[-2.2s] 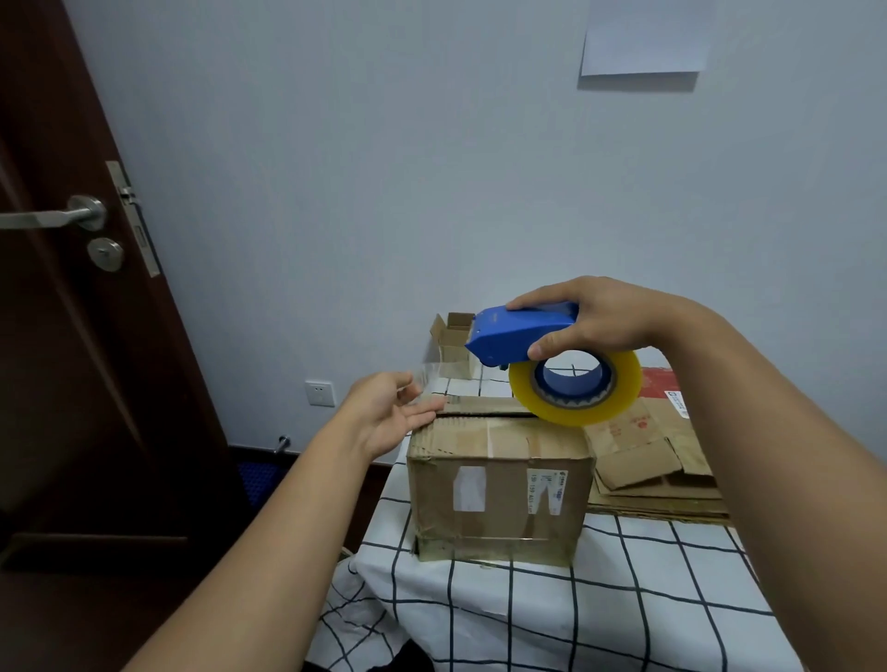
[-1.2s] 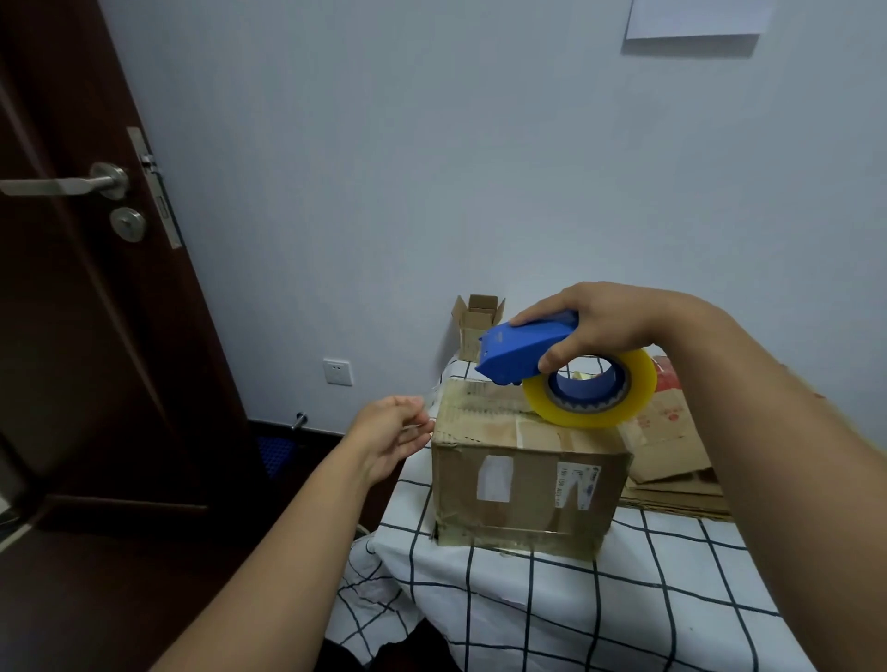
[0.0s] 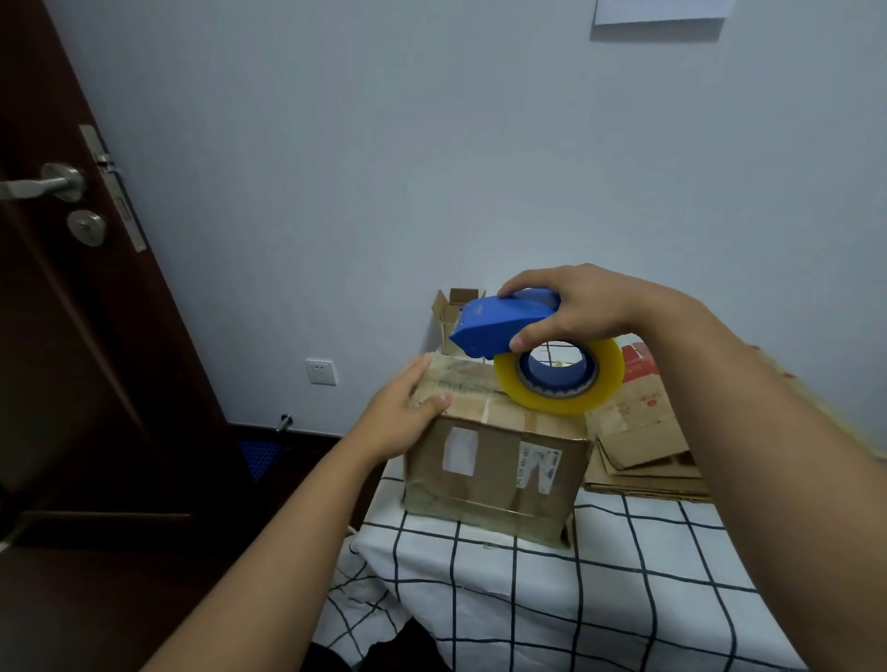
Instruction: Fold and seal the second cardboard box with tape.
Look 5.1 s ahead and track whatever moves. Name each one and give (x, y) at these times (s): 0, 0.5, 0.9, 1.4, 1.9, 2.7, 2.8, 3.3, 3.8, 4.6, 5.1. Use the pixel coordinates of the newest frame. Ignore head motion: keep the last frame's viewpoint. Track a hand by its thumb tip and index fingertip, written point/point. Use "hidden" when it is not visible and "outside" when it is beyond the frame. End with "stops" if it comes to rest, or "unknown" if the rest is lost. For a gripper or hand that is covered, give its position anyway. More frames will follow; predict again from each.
blue tape dispenser with yellow tape roll: (541, 349) (530, 354) (549, 354) (544, 356) (563, 362) (561, 358) (573, 357) (639, 381) (635, 383) (683, 430) (677, 447)
brown cardboard box with white labels: (496, 450) (495, 452) (506, 452) (509, 453) (513, 454) (512, 455) (512, 454) (515, 453) (521, 454) stops
left hand: (445, 392)/(426, 352) (444, 392)/(443, 361) (452, 389)/(457, 356) (499, 420)/(481, 362) (503, 427)/(480, 368) (511, 415)/(488, 363) (509, 410)/(487, 365) (506, 410)/(487, 353) (532, 426)/(500, 364) (538, 429)/(522, 377) (614, 457)/(586, 382)
right hand: (509, 339)/(496, 294) (503, 336)/(489, 298) (515, 334)/(501, 301) (507, 334)/(498, 306) (521, 341)/(511, 314) (522, 337)/(509, 312) (537, 336)/(521, 313) (604, 360)/(583, 326) (600, 356)/(582, 324) (656, 402)/(636, 356) (658, 431)/(643, 378)

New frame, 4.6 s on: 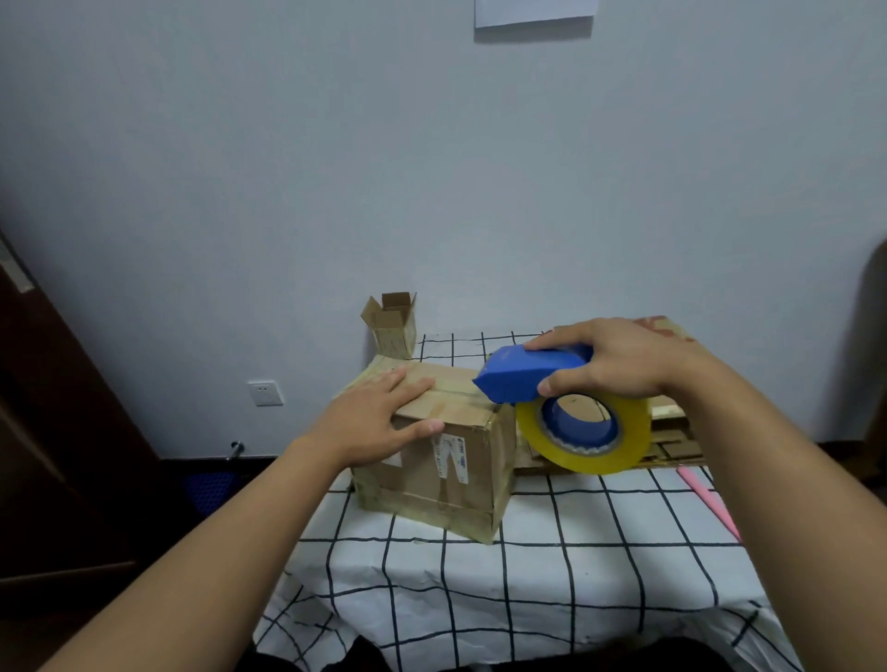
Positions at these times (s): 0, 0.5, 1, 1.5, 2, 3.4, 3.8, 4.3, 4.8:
blue tape dispenser with yellow tape roll: (564, 406) (562, 423) (525, 446) (571, 489) (566, 487) (519, 514) (517, 500) (516, 502) (531, 452)
brown cardboard box with white labels: (432, 449) (426, 445) (413, 433) (418, 433) (420, 438) (396, 439) (387, 438) stops
left hand: (438, 423)/(431, 374) (509, 440)/(486, 372) (466, 443)/(471, 390) (465, 432)/(476, 386) (483, 404)/(479, 377) (419, 431)/(428, 394) (418, 446)/(416, 393) (417, 439)/(416, 391) (417, 437)/(418, 393)
right hand: (536, 383)/(522, 342) (542, 410)/(530, 362) (511, 433)/(518, 377) (559, 478)/(564, 415) (530, 466)/(528, 409) (504, 491)/(539, 436) (500, 488)/(535, 437) (497, 497)/(535, 474) (522, 440)/(548, 413)

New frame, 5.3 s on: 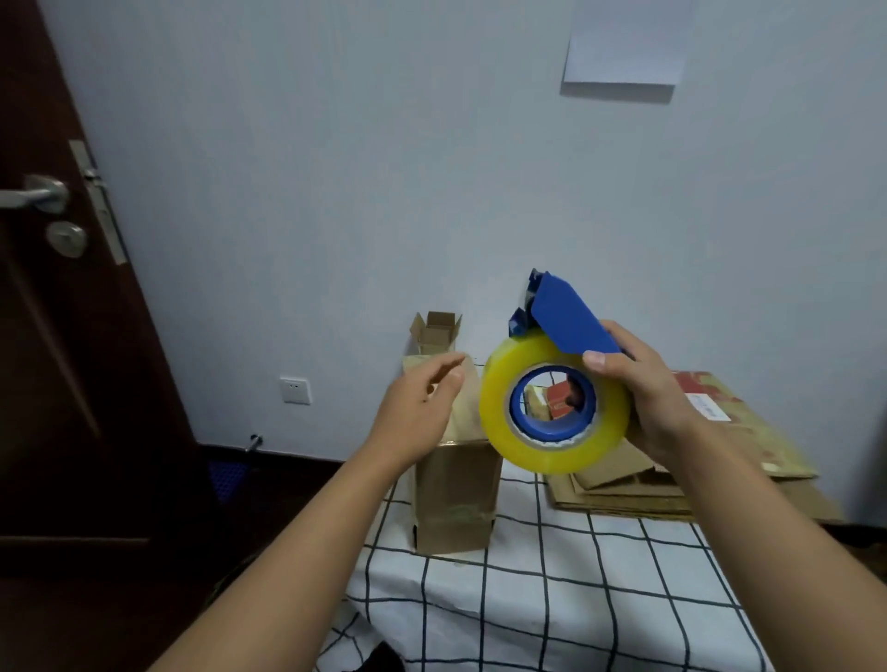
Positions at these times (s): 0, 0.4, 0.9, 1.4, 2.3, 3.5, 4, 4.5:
blue tape dispenser with yellow tape roll: (557, 378) (527, 393) (524, 405) (532, 427) (572, 432) (567, 440) (565, 446) (542, 459)
left hand: (458, 370)/(469, 353) (467, 342)/(482, 291) (452, 339)/(458, 336) (430, 362)/(450, 376) (396, 393)/(395, 394) (410, 432)/(407, 429) (460, 463)/(459, 413) (436, 459)/(456, 416)
right hand: (582, 358)/(562, 333) (549, 370)/(524, 343) (541, 382)/(520, 351) (541, 414)/(522, 347) (557, 430)/(529, 370) (554, 436)/(518, 390) (556, 444)/(524, 390) (527, 452)/(497, 396)

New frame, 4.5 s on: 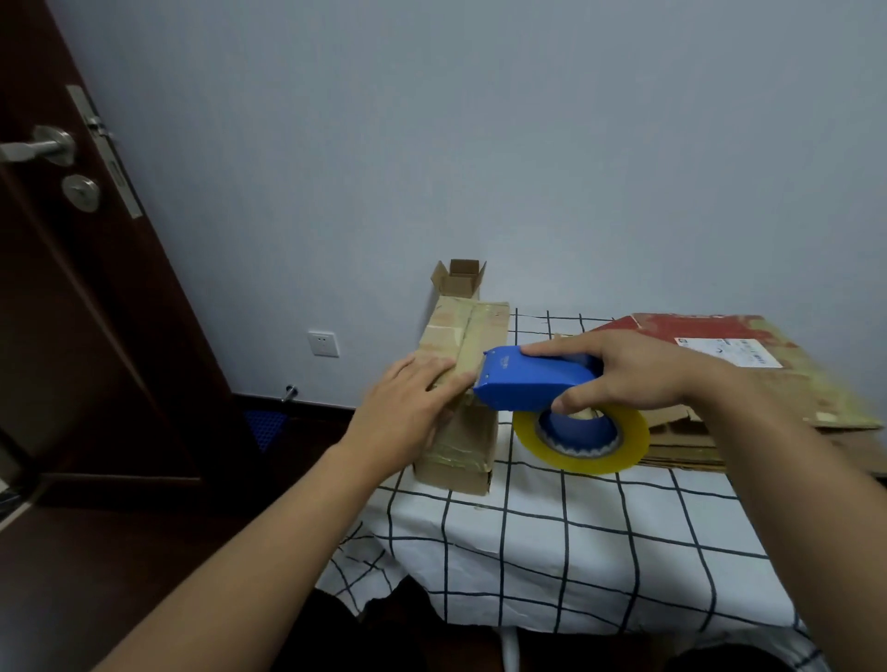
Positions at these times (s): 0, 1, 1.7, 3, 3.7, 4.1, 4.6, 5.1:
blue tape dispenser with yellow tape roll: (563, 407) (623, 430) (628, 477) (541, 436) stops
brown cardboard box with white labels: (460, 392) (458, 387) (449, 382) stops
left hand: (452, 407)/(472, 364) (467, 402)/(463, 371) (455, 392)/(467, 364) (479, 426)/(492, 390) (508, 394)/(464, 374) (486, 395)/(468, 376) (483, 396)/(471, 372) (492, 394)/(473, 368)
right hand: (546, 401)/(515, 341) (615, 430)/(575, 368) (581, 462)/(558, 430) (530, 418)/(551, 377) stops

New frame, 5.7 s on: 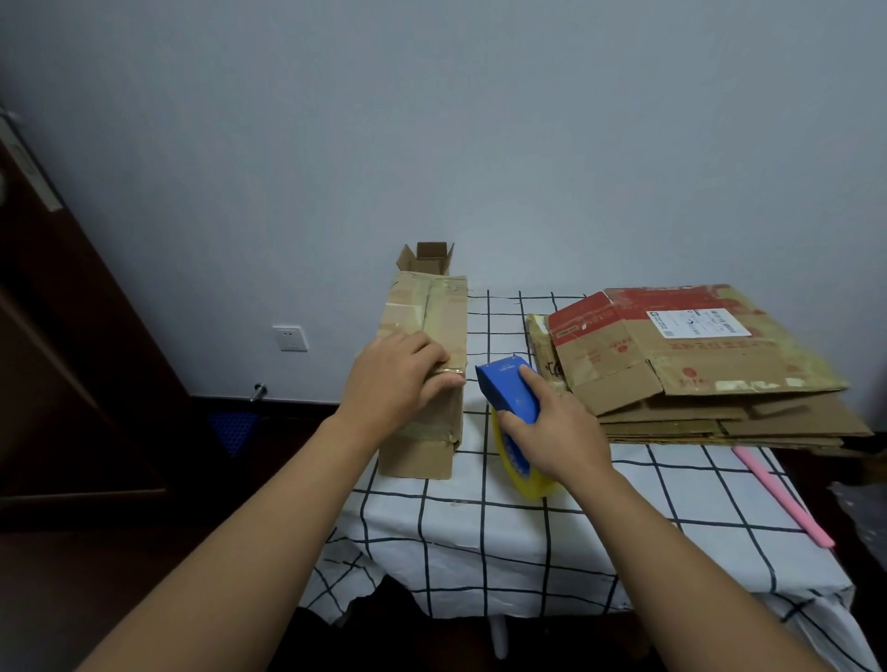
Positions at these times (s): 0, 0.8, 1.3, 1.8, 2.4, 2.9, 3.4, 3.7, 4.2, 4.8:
blue tape dispenser with yellow tape roll: (517, 423) (516, 423) (529, 419) (487, 253) (442, 279) stops
left hand: (460, 376)/(438, 361) (422, 370)/(418, 338) (420, 368)/(413, 338) (420, 369)/(409, 347) (369, 355)/(370, 342) (373, 364)/(377, 358) (383, 393)/(377, 353) (375, 377)/(376, 375) (368, 367)/(371, 365) (405, 387)/(376, 363)
right hand: (506, 407)/(524, 362) (502, 407)/(525, 362) (513, 394)/(542, 355) (486, 227)/(524, 178) (431, 257)/(460, 201) stops

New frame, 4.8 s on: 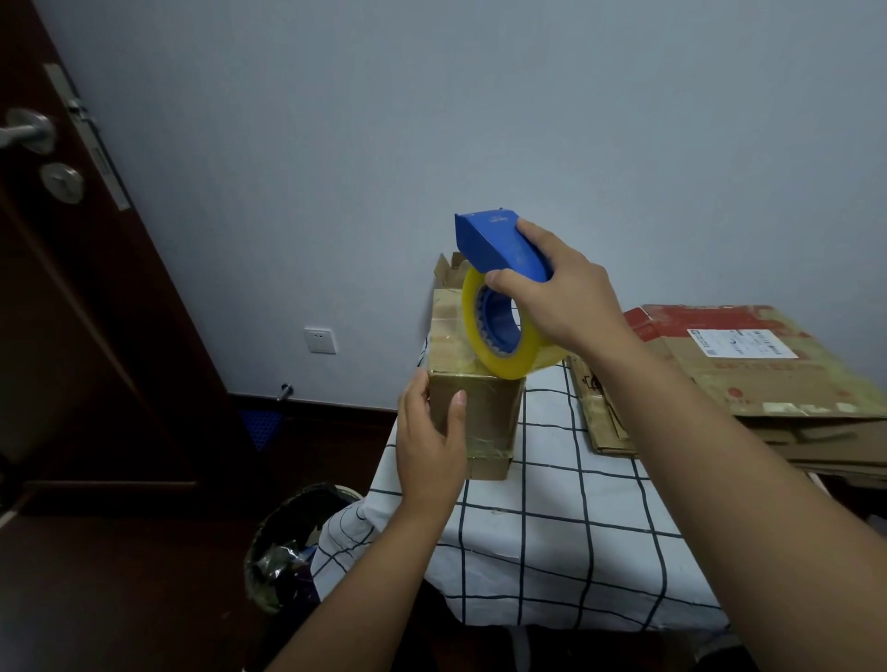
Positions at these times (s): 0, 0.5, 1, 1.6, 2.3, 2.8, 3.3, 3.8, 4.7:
blue tape dispenser with yellow tape roll: (503, 291) (552, 277) (618, 379) (617, 449) (614, 447) (617, 447) (613, 447) (612, 447) (682, 447)
brown cardboard box with white labels: (473, 384) (473, 380) (472, 392) (476, 380) (462, 380) (521, 382) (517, 394) (519, 394) (531, 406)
left hand: (459, 394)/(428, 369) (525, 388)/(477, 370) (445, 401)/(444, 373) (468, 378)/(473, 328) (550, 387)/(509, 344) (489, 396)/(497, 354) (477, 375)/(490, 367) (488, 374)/(497, 374) (535, 351)/(544, 386)
right hand: (496, 269)/(524, 217) (546, 259)/(587, 208) (613, 361)/(652, 318) (610, 434)/(635, 387) (606, 429)/(630, 384) (608, 428)/(631, 383) (602, 427)/(626, 383) (602, 427)/(627, 383) (714, 445)/(676, 349)

